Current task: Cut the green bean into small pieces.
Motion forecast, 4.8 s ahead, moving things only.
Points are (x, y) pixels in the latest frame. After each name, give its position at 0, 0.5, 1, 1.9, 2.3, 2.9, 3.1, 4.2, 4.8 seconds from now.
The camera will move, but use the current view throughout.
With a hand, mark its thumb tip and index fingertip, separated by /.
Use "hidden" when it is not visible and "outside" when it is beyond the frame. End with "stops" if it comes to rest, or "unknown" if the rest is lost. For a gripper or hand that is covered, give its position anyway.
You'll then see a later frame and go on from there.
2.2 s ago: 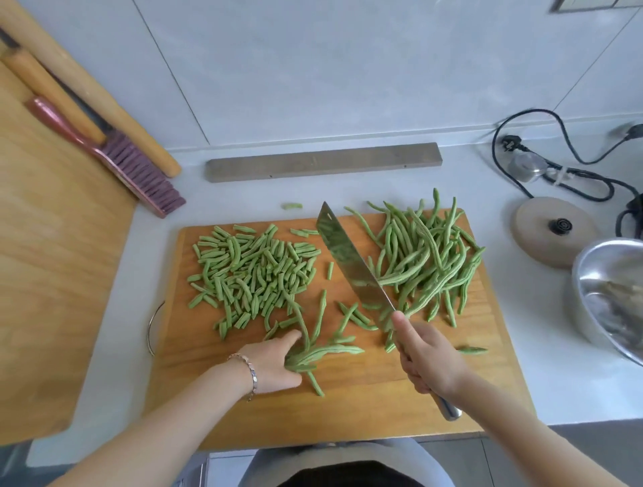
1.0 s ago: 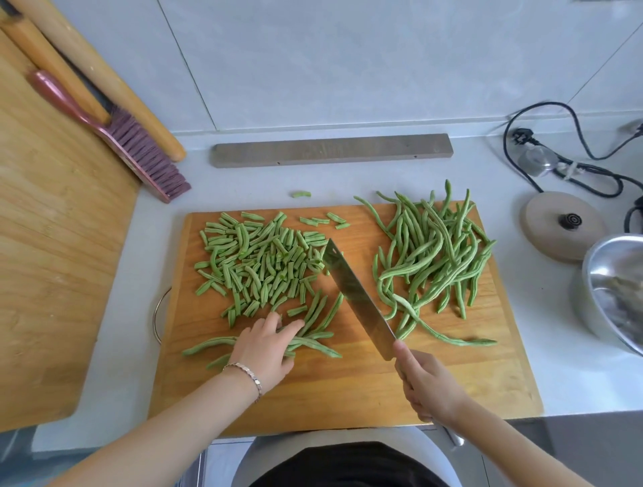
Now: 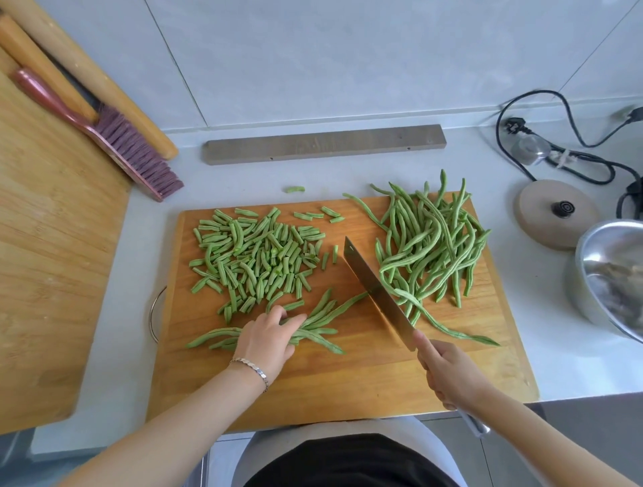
steel cleaver: (386, 303) (395, 304) (384, 327) (377, 332) (384, 312) (378, 317) (381, 313) (387, 296) (390, 286)
bunch of green beans: (283, 330) (286, 331) (295, 338) (298, 335) (298, 337) (302, 336) (302, 337) (303, 337) (299, 319)
left hand: (290, 337)/(304, 307) (294, 332)/(317, 302) (331, 343)/(321, 299) (333, 333)/(316, 298) (332, 326)/(312, 294) (336, 317)/(322, 305) (331, 321)/(319, 319) (314, 369)/(328, 364) (290, 311)/(285, 298)
right hand: (409, 330)/(429, 364) (420, 329)/(438, 368) (411, 352)/(436, 389) (411, 354)/(440, 381) (414, 337)/(435, 371) (406, 345)/(429, 386) (409, 340)/(432, 381) (416, 321)/(439, 363) (418, 311)/(440, 353)

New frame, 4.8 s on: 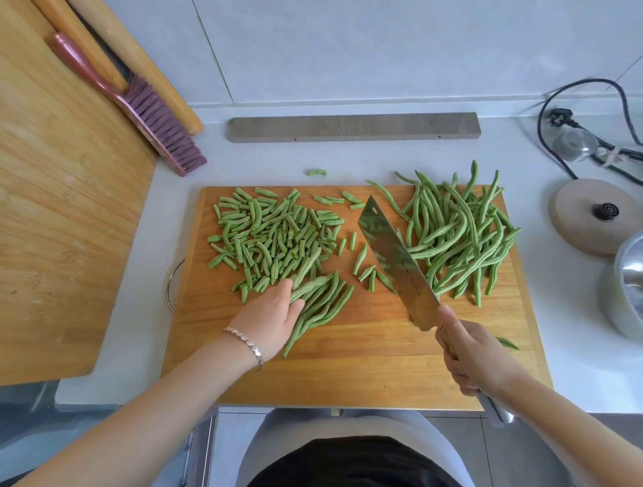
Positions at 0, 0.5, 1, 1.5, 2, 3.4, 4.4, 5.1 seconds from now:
steel cleaver: (407, 276) (387, 280) (388, 301) (385, 316) (388, 297) (385, 299) (366, 317) (363, 336)
bunch of green beans: (310, 302) (300, 309) (316, 306) (316, 309) (320, 303) (325, 304) (327, 308) (323, 318)
left hand: (302, 293)/(298, 280) (337, 313)/(305, 288) (351, 311)/(325, 281) (348, 312)/(325, 287) (354, 333)/(331, 310) (352, 305)/(333, 293) (331, 332)/(322, 310) (326, 324)/(310, 295)
right hand: (434, 304)/(454, 349) (415, 307)/(435, 351) (420, 333)/(445, 370) (416, 340)/(441, 375) (415, 328)/(429, 368) (411, 329)/(426, 369) (394, 351)/(418, 387) (396, 368)/(420, 404)

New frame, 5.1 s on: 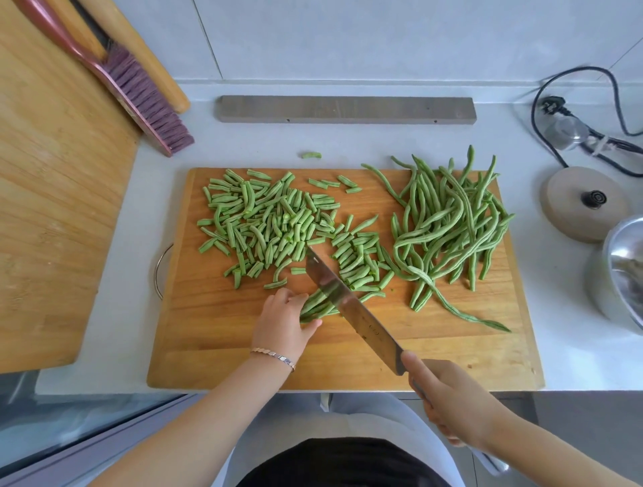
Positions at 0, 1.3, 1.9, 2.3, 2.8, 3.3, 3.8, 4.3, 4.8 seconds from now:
steel cleaver: (364, 321) (333, 340) (311, 329) (317, 325) (374, 244) (410, 198) (433, 182) (431, 175) (420, 187)
bunch of green beans: (320, 304) (306, 324) (302, 318) (300, 317) (347, 270) (348, 253) (347, 253) (317, 248) (313, 240)
left hand: (322, 310)/(306, 282) (301, 331)/(294, 327) (295, 323)/(290, 333) (291, 322)/(284, 322) (326, 325)/(346, 306) (319, 268)/(312, 262) (363, 293)/(359, 261) (342, 235)/(344, 199) (334, 258)/(352, 247)
right hand: (398, 352)/(420, 387) (363, 366)/(391, 400) (342, 362)/(371, 397) (346, 353)/(368, 384) (404, 280)/(414, 322) (436, 237)/(442, 279) (450, 221)/(459, 264) (451, 214)/(454, 256) (438, 225)/(449, 264)

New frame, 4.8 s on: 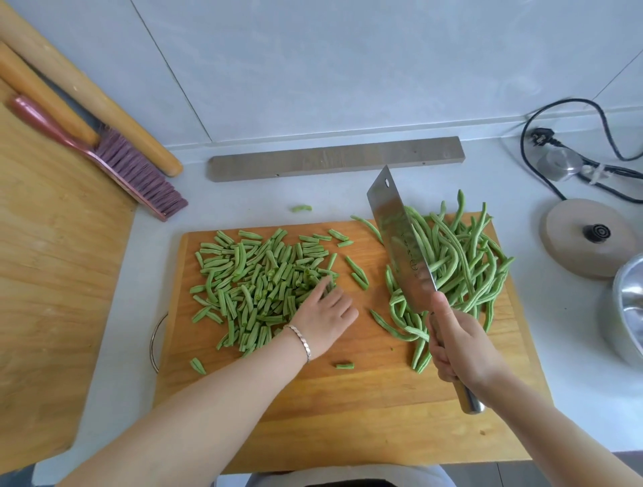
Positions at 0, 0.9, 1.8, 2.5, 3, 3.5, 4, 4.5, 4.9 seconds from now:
steel cleaver: (406, 251) (387, 258) (395, 193) (425, 180) (467, 229) (553, 269) (557, 259) (593, 248) (597, 243)
bunch of green beans: hidden hidden hidden hidden hidden hidden (443, 295) (440, 282) (454, 275)
left hand: (329, 316)/(347, 302) (229, 343)/(202, 322) (296, 207)/(301, 198) (288, 204)/(300, 203) (355, 326)/(354, 283) (399, 359)/(411, 332) (435, 309)/(472, 266) (432, 298)/(437, 302) (473, 281)/(450, 276)
right hand: (428, 291)/(443, 333) (411, 297)/(429, 339) (415, 225)/(431, 263) (449, 210)/(461, 249) (505, 277)/(513, 310) (589, 321)/(615, 366) (605, 315)/(608, 354) (622, 299)/(641, 346) (638, 295)/(633, 337)

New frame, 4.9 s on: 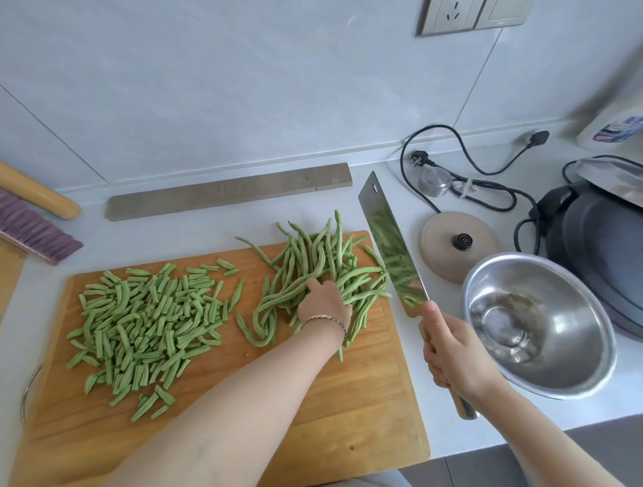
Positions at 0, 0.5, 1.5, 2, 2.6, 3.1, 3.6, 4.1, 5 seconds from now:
steel cleaver: (398, 257) (397, 253) (283, 382) (261, 377) (263, 374) (243, 404) (242, 391) (272, 372) (239, 407)
bunch of green beans: (330, 293) (306, 309) (176, 423) (182, 425) (199, 414) (195, 414) (203, 408) (205, 399) (193, 409)
left hand: (345, 298)/(328, 294) (319, 317)/(319, 323) (175, 430)/(183, 391) (218, 448)/(208, 403) (244, 418)/(219, 393) (238, 411)/(207, 396) (237, 415)/(216, 396) (257, 400)/(226, 383) (224, 399)/(207, 381)
right hand: (421, 302)/(436, 339) (421, 303)/(436, 341) (311, 408)/(338, 441) (289, 404)/(316, 437) (288, 410)/(310, 450) (267, 432)/(306, 462) (269, 416)/(300, 446) (301, 402)/(329, 438) (264, 429)/(299, 459)

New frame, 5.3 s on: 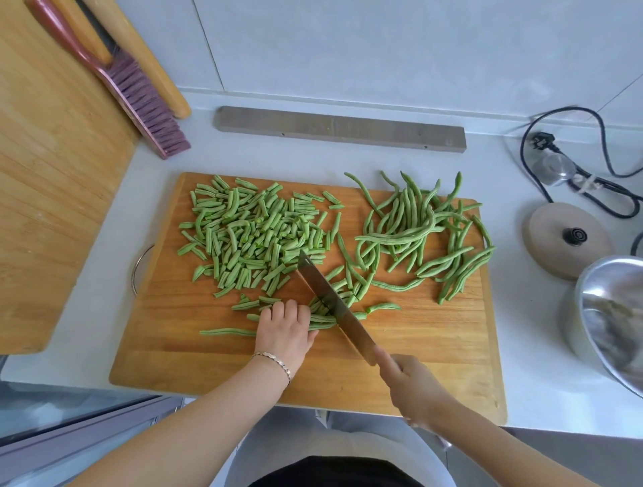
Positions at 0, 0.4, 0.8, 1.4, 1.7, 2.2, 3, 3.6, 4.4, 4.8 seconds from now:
steel cleaver: (345, 316) (391, 303) (361, 333) (337, 323) (349, 315) (355, 329) (327, 331) (334, 346) (339, 324) (417, 250)
bunch of green beans: (286, 319) (303, 315) (302, 323) (300, 318) (304, 318) (301, 322) (297, 321) (281, 329) (340, 293) (357, 291)
left hand: (310, 345)/(291, 324) (343, 312)/(315, 292) (309, 362)/(280, 333) (312, 321)/(293, 300) (316, 318)/(295, 297) (301, 347)/(271, 315) (303, 347)/(296, 332) (284, 340)/(272, 328) (268, 324)/(262, 320) (363, 353)/(375, 320)
right hand: (368, 344)/(391, 380) (423, 335)/(443, 381) (394, 360)/(422, 401) (364, 349)/(392, 385) (376, 349)/(394, 389) (389, 360)/(417, 399) (353, 363)/(377, 398) (366, 374)/(396, 406) (371, 355)/(402, 397) (446, 289)/(456, 334)

